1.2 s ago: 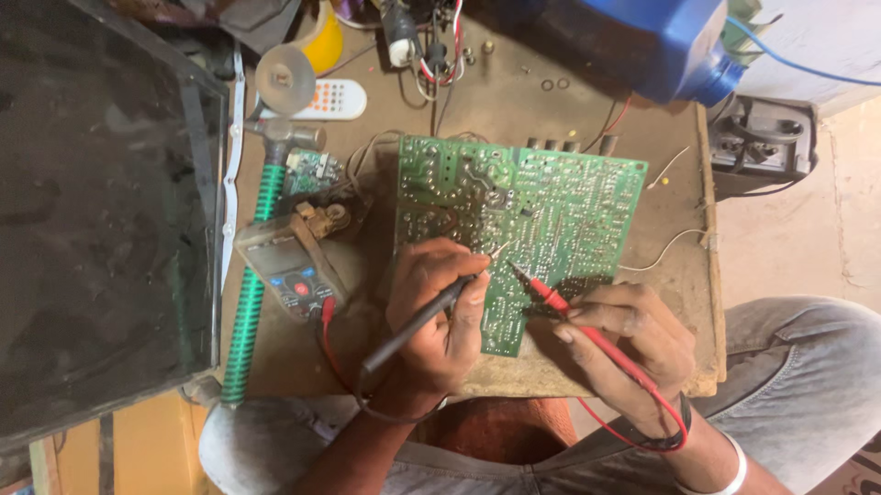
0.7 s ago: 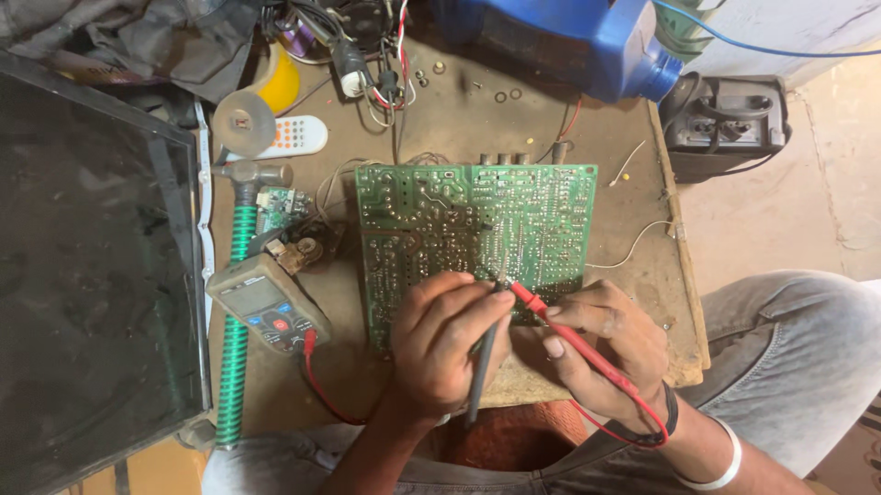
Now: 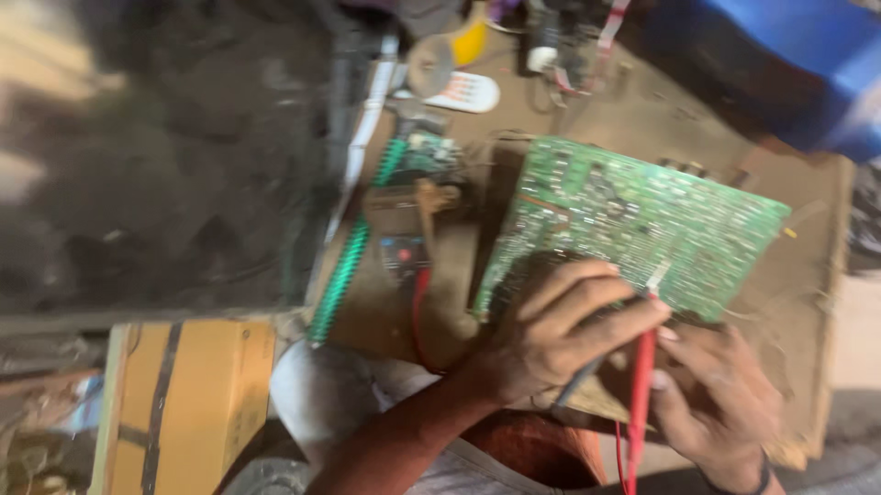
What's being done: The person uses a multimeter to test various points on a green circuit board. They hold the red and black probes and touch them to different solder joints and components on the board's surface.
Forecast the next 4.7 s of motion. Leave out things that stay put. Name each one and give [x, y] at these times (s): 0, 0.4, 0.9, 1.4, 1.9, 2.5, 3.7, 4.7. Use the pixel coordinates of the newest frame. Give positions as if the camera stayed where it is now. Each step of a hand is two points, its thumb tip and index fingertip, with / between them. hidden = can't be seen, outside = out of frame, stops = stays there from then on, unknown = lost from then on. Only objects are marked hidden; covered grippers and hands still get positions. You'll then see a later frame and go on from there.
red multimeter probe: [643, 364] [617, 354] [608, 344] [607, 337] [609, 349] [561, 329] [550, 348] [534, 336]
black multimeter probe: [589, 368] [579, 342] [586, 334] [589, 325] [581, 336] hidden [548, 337] [531, 356]
small orange electronic component: hidden hidden hidden hidden hidden hidden [618, 320] [599, 303]
left hand: [643, 337]/[667, 305] [632, 322]/[635, 285] [622, 318]/[634, 283] [625, 308]/[630, 285] [631, 303]/[633, 281] [598, 296]/[607, 273] [598, 314]/[601, 300] [585, 300]/[581, 282]
right hand: [651, 362]/[669, 332] [763, 339]/[812, 300] outside [767, 305]/[774, 268] [729, 310]/[730, 279] [703, 295]/[715, 284] [634, 328]/[637, 319] [609, 295]/[615, 287]

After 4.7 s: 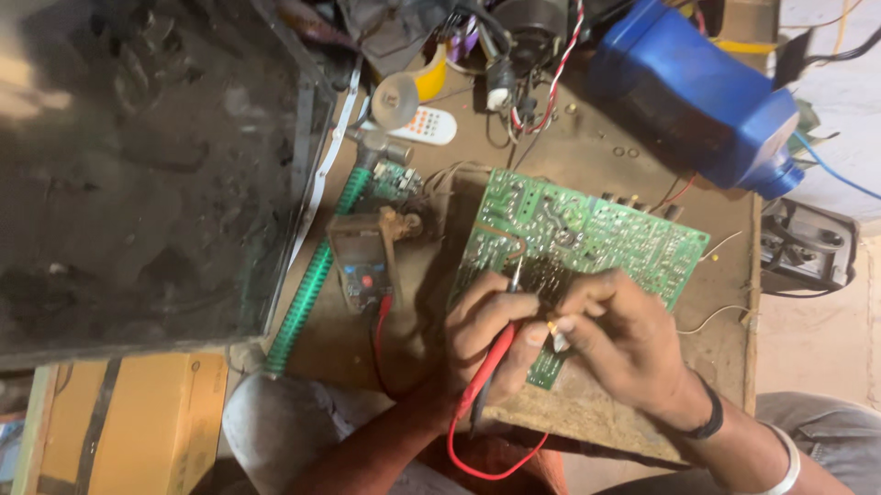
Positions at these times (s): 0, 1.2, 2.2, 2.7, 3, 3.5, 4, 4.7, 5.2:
red multimeter probe: [490, 362] [498, 370] [516, 363] [520, 363] [522, 369] [527, 371] stops
black multimeter probe: [487, 382] [497, 358] [507, 358] [507, 363] [508, 374] stops
left hand: [539, 326]/[535, 308] [548, 327]/[544, 318] [553, 321]/[550, 307] [555, 319]/[556, 304] [560, 324]/[563, 310] [562, 327]/[566, 314] [562, 324]/[565, 311] [557, 330]/[544, 323] [554, 323]/[549, 315]
right hand: [562, 319]/[568, 311] [573, 319]/[569, 306] [736, 283]/[692, 256] [579, 287]/[576, 283] [579, 285]/[575, 280] [580, 287]/[579, 284] [582, 291]/[579, 286] [575, 304]/[577, 304] [572, 305]/[575, 301]

